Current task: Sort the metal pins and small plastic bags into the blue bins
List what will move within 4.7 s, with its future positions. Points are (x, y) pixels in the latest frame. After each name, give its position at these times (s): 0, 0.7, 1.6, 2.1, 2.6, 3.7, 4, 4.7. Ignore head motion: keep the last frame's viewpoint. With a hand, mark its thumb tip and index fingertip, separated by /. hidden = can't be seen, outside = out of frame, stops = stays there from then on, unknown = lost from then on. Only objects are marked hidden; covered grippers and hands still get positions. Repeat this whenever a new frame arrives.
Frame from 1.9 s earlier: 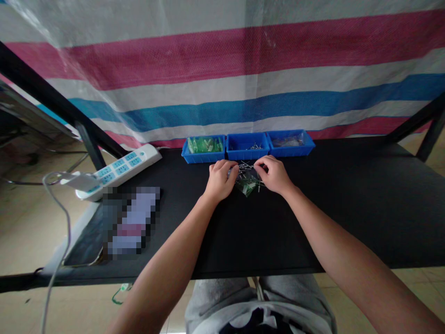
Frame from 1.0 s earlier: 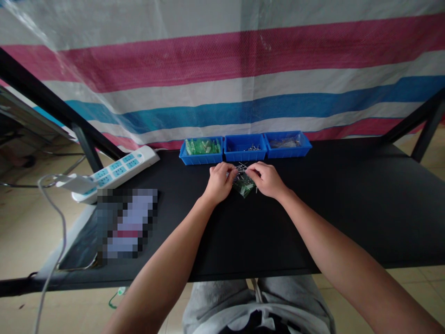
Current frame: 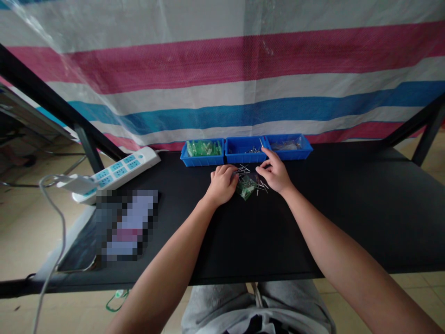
left hand: (237, 175)/(239, 171) (239, 180)/(242, 177) (238, 179)/(241, 177) (238, 179)/(241, 177) (239, 173)/(241, 172) (239, 184)/(237, 184) (243, 179)/(241, 178) (240, 173)/(240, 180)
right hand: (257, 167)/(259, 148) (257, 168)/(252, 160) (253, 172)/(249, 172) (254, 173)/(251, 174) (251, 177)/(243, 181) (254, 174)/(250, 177) (248, 175)/(247, 178) (250, 171)/(246, 171)

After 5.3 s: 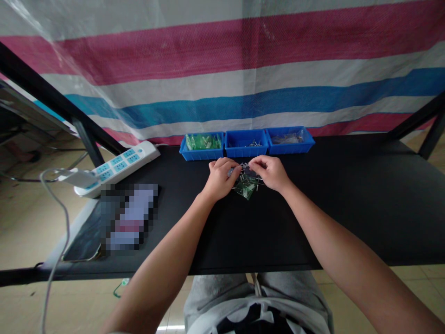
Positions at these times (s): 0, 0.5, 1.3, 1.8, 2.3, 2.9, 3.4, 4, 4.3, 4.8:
small metal pin: hidden hidden hidden hidden (245, 164) (244, 166) (245, 166) (258, 142) hidden hidden
right hand: (248, 164)/(249, 167) (253, 163)/(251, 164) (254, 161)/(248, 160) (253, 163)/(249, 163) (254, 162)/(252, 166) (248, 165)/(248, 171) (247, 168)/(246, 168) (260, 158)/(258, 148) (258, 161)/(259, 145) (250, 169)/(247, 166)

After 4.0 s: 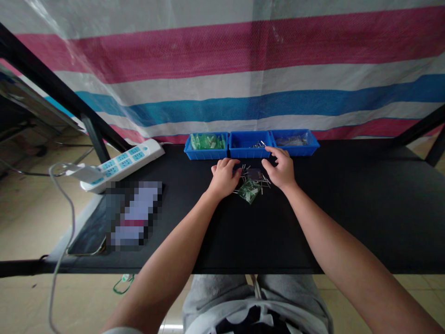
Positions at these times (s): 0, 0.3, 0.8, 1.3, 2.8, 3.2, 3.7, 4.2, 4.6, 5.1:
small metal pin: hidden hidden hidden hidden (244, 165) (247, 167) (249, 167) (247, 168) (249, 168) (263, 143)
left hand: (240, 169)/(241, 163) (242, 172)/(244, 169) (243, 176)/(241, 174) (242, 177)/(242, 178) (240, 168)/(240, 168) (241, 168)/(242, 169) (241, 167)/(243, 169) (243, 168)/(243, 170) (239, 165)/(239, 173) (239, 172)/(241, 168)
right hand: (264, 160)/(263, 149) (262, 162)/(264, 146) (253, 170)/(251, 167) (253, 171)/(251, 168) (252, 165)/(249, 161) (252, 166)/(251, 169) (253, 163)/(254, 173) (251, 166)/(252, 172) (252, 175)/(251, 174) (262, 162)/(261, 149)

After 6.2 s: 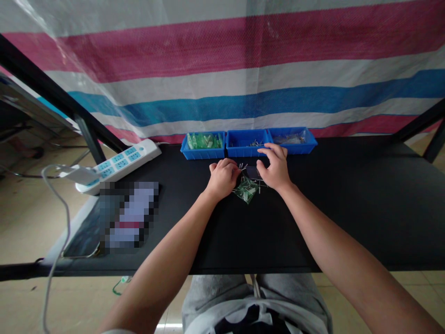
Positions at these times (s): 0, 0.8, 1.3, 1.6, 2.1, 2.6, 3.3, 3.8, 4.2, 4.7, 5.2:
small metal pin: hidden (245, 167) (244, 168) (244, 168) (243, 167) (243, 167) (261, 145) hidden hidden hidden hidden
left hand: (239, 170)/(238, 173) (242, 170)/(242, 171) (242, 170)/(243, 173) (245, 176)/(248, 170) (239, 165)/(243, 163) (242, 163)/(236, 162) (229, 166)/(231, 159) (236, 170)/(240, 165) (242, 173)/(240, 169) (239, 173)/(238, 174) (241, 171)/(242, 172)
right hand: (259, 161)/(257, 152) (248, 166)/(248, 171) (246, 171)/(245, 171) (244, 172)/(249, 179) (245, 178)/(243, 176) (245, 171)/(245, 173) (263, 151)/(262, 155) (264, 147)/(265, 159) (259, 152)/(258, 159) (250, 171)/(247, 167) (248, 172)/(243, 167)

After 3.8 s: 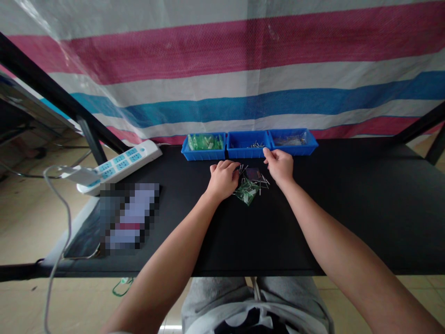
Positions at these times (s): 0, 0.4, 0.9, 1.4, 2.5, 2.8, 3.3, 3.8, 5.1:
left hand: (237, 171)/(241, 166) (242, 174)/(240, 170) (239, 174)/(239, 175) (242, 173)/(242, 173) (246, 170)/(245, 168) (245, 169)/(243, 167) (243, 168)/(242, 166) (241, 167)/(239, 163) (238, 172)/(238, 175)
right hand: (264, 148)/(265, 161) (259, 153)/(259, 161) (250, 172)/(247, 168) (248, 173)/(243, 169) (246, 169)/(247, 172) (245, 170)/(248, 176) (247, 170)/(251, 173) (249, 170)/(248, 170) (262, 162)/(259, 151)

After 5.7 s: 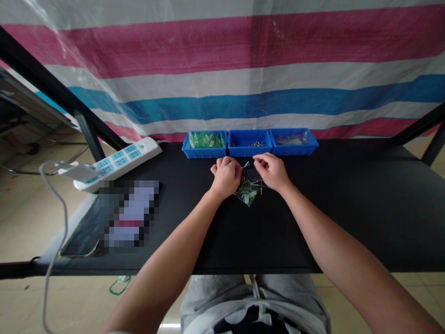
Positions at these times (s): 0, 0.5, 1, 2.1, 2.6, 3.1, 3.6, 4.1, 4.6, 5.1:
small metal pin: (247, 164) (249, 164) (247, 166) (248, 166) (262, 137) hidden hidden hidden hidden hidden
left hand: (241, 169)/(241, 171) (247, 169)/(247, 171) (243, 163)/(244, 171) (241, 164)/(242, 168) (236, 164)/(239, 165) (239, 171)/(240, 171) (239, 170)/(240, 174) (246, 171)/(248, 165) (241, 163)/(245, 155) (249, 165)/(244, 164)
right hand: (255, 162)/(251, 160) (249, 166)/(247, 168) (248, 167)/(247, 168) (251, 169)/(250, 170) (260, 163)/(261, 141) (256, 164)/(246, 164) (250, 169)/(247, 169) (252, 166)/(249, 167) (246, 172)/(248, 158) (248, 164)/(247, 174)

